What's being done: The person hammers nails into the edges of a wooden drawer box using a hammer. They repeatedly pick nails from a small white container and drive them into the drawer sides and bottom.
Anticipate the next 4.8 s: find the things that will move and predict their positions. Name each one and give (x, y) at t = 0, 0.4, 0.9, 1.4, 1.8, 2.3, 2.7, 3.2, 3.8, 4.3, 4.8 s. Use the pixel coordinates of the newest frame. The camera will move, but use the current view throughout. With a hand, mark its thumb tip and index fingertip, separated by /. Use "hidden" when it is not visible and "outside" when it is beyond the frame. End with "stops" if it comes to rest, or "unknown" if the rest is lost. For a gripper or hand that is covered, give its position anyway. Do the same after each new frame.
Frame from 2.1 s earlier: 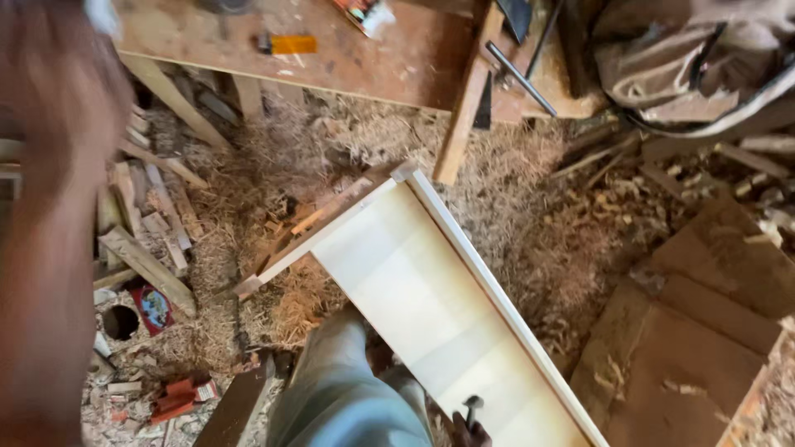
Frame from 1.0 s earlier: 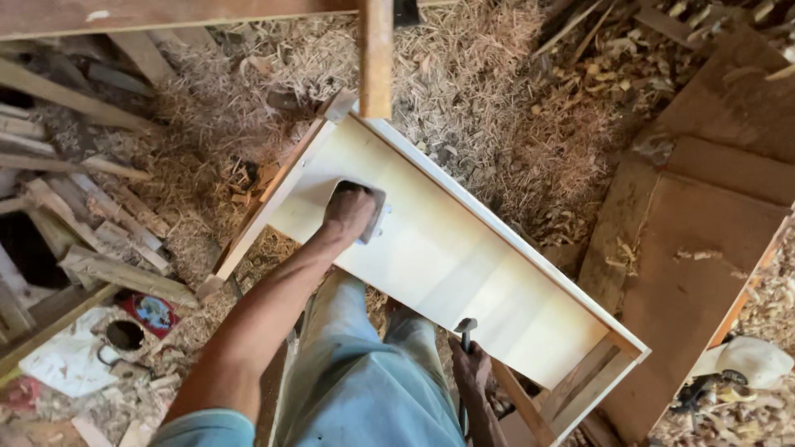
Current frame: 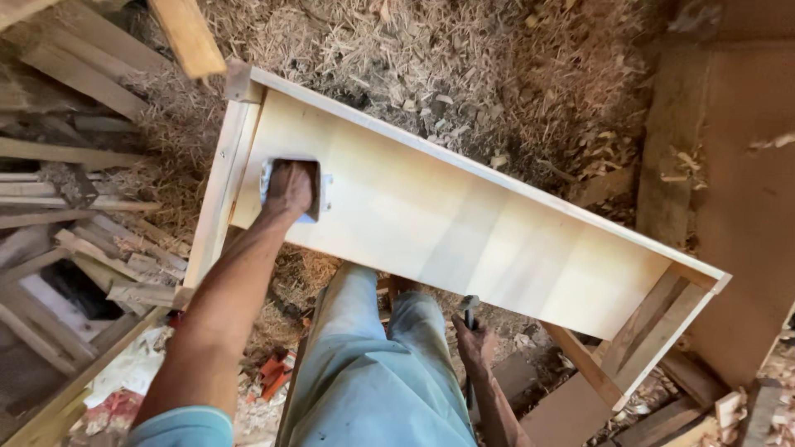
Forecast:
black-handled hammer: (470, 319) (475, 332) (487, 340) (485, 343) (483, 343) (486, 352) (481, 344) (467, 342) (463, 353) (484, 383) (480, 390)
left hand: (309, 174)/(307, 173) (321, 180)/(315, 173) (316, 207)/(306, 206) (315, 198)/(310, 196) (307, 195)/(306, 189) (277, 210)/(277, 210) (283, 201)/(284, 197) (285, 174)/(289, 186) (254, 200)/(250, 204) (391, 285)/(398, 273) (549, 333)/(550, 332)
right hand: (454, 314)/(458, 329) (461, 327)/(465, 340) (472, 335)/(476, 343) (470, 335)/(471, 346) (469, 339)/(470, 351) (474, 349)/(477, 358) (464, 342)/(469, 354) (451, 340)/(457, 351) (452, 347)/(456, 351) (477, 376)/(472, 378) (473, 389)/(467, 385)

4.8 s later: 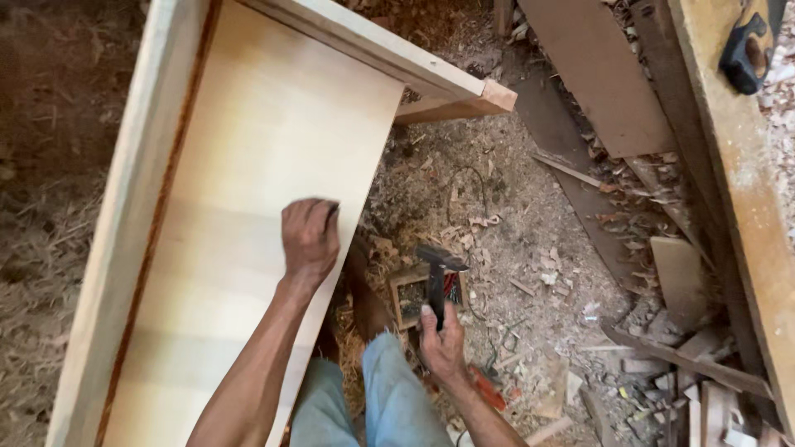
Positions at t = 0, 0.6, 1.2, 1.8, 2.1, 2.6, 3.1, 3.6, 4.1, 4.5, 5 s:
black-handled hammer: (436, 288) (434, 187) (422, 131) (435, 149) (406, 138) (407, 140) (415, 127) (435, 141) (460, 180) (456, 178) (408, 112)
left hand: (339, 204)/(337, 201) (388, 91)/(384, 90) (389, 90)/(386, 87) (384, 134)/(371, 102) (382, 137)/(368, 105) (378, 136)/(366, 107) (380, 133)/(366, 105) (383, 132)/(368, 103) (383, 123)/(366, 98) (384, 128)/(368, 102) (381, 130)/(368, 104)
right hand: (425, 307)/(424, 308) (425, 203)/(427, 207) (423, 151)/(429, 157) (427, 169)/(429, 165) (415, 157)/(419, 162) (416, 156)/(420, 162) (419, 159)/(422, 163) (429, 152)/(433, 153) (418, 144)/(421, 148) (418, 144)/(419, 155) (413, 145)/(420, 141)

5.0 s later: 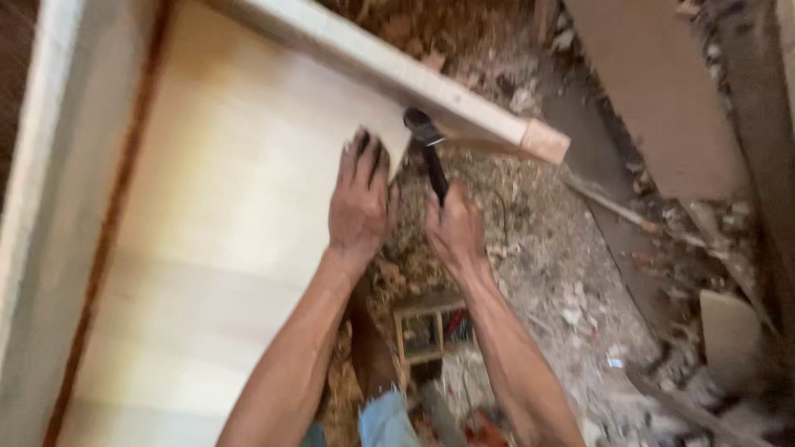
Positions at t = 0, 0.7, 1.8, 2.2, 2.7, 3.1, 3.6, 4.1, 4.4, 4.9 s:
black-handled hammer: (431, 159) (464, 254) (255, 443) outside outside outside outside outside outside outside
left hand: (396, 179)/(382, 149) (359, 242)/(354, 208) outside outside outside outside outside outside outside outside
right hand: (434, 200)/(442, 194) (457, 281)/(461, 288) outside outside outside/(208, 442) outside outside outside outside outside

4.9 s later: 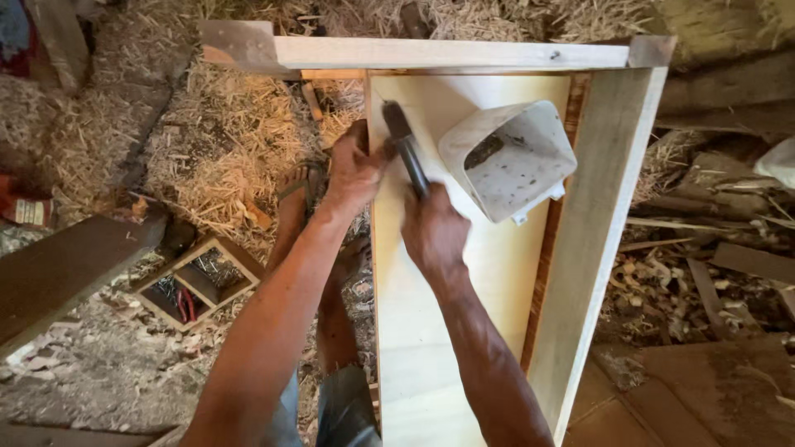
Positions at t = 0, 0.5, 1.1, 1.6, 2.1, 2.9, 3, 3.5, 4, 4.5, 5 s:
black-handled hammer: (407, 154) (431, 162) (445, 226) (423, 298) (331, 211) (321, 159) (323, 194) (307, 162) (332, 147) (305, 191) (323, 144)
left hand: (394, 151)/(388, 144) (401, 138)/(395, 126) (376, 169)/(362, 158) (371, 75)/(364, 15) (454, 76)/(427, 78) (447, 61)/(390, 75) (453, 60)/(396, 74) (444, 56)/(385, 60) (445, 55)/(392, 63) (453, 55)/(393, 67) (426, 51)/(383, 58)
right hand: (416, 192)/(432, 193) (418, 191)/(438, 187) (424, 262)/(422, 268) (411, 314)/(408, 315) (299, 223)/(299, 226) (302, 167)/(301, 181) (311, 188)/(322, 189) (306, 165)/(309, 181) (303, 171)/(301, 190) (305, 183)/(314, 185) (297, 168)/(308, 185)

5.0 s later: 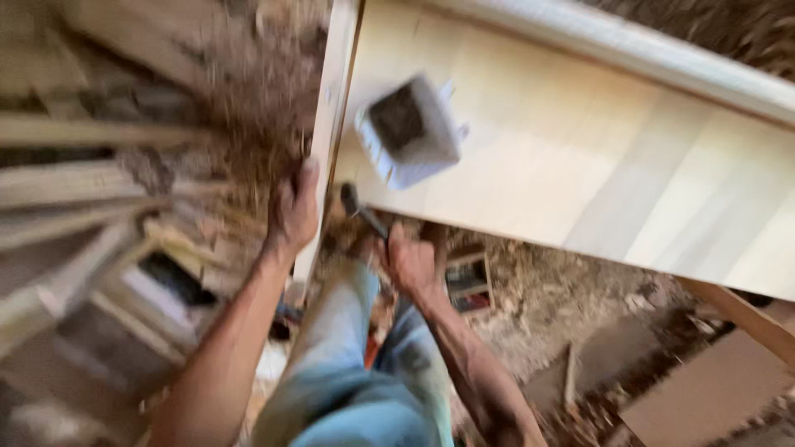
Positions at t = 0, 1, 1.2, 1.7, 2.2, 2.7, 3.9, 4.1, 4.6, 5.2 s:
black-handled hammer: (370, 219) (417, 259) (386, 242) (381, 240) (449, 287) (515, 320) (660, 337) (688, 327) (744, 315) (787, 349)
left hand: (313, 161)/(316, 179) (411, 126)/(420, 110) (424, 126)/(427, 114) (420, 131)/(414, 122) (372, 126)/(375, 127) (454, 202)/(462, 192) (737, 285)/(740, 284) (730, 283)/(747, 278) (720, 276)/(748, 270) (690, 306)/(685, 300)
right hand: (379, 244)/(393, 239) (431, 232)/(417, 220) (406, 200)/(384, 177) (401, 196)/(372, 180) (450, 265)/(439, 252) (506, 317)/(499, 301) (653, 340)/(638, 331) (680, 335)/(660, 327) (734, 327)/(709, 325) (773, 355)/(745, 345)

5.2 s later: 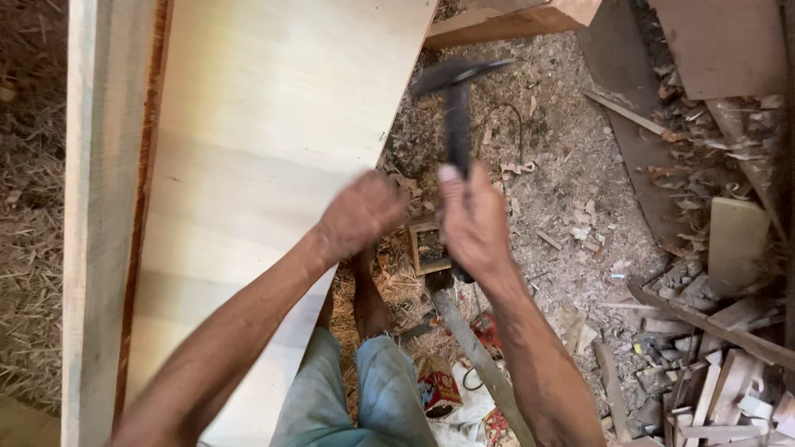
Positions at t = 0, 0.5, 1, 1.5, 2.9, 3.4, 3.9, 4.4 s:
black-handled hammer: (458, 124) (513, 122) (403, 172) (424, 176) (399, 176) (446, 243) (434, 283) (405, 332)
left hand: (402, 203)/(398, 199) (372, 252)/(349, 242) (395, 198)/(368, 219) (376, 244)/(354, 236) (370, 240)/(353, 238) (338, 304)/(323, 298) outside (212, 432)/(206, 428)
right hand: (446, 178)/(441, 185) (458, 173)/(448, 180) (401, 207)/(404, 215) (420, 206)/(425, 218) (406, 215)/(414, 220) (439, 267)/(448, 282) (431, 307)/(438, 317) (398, 353)/(407, 361)

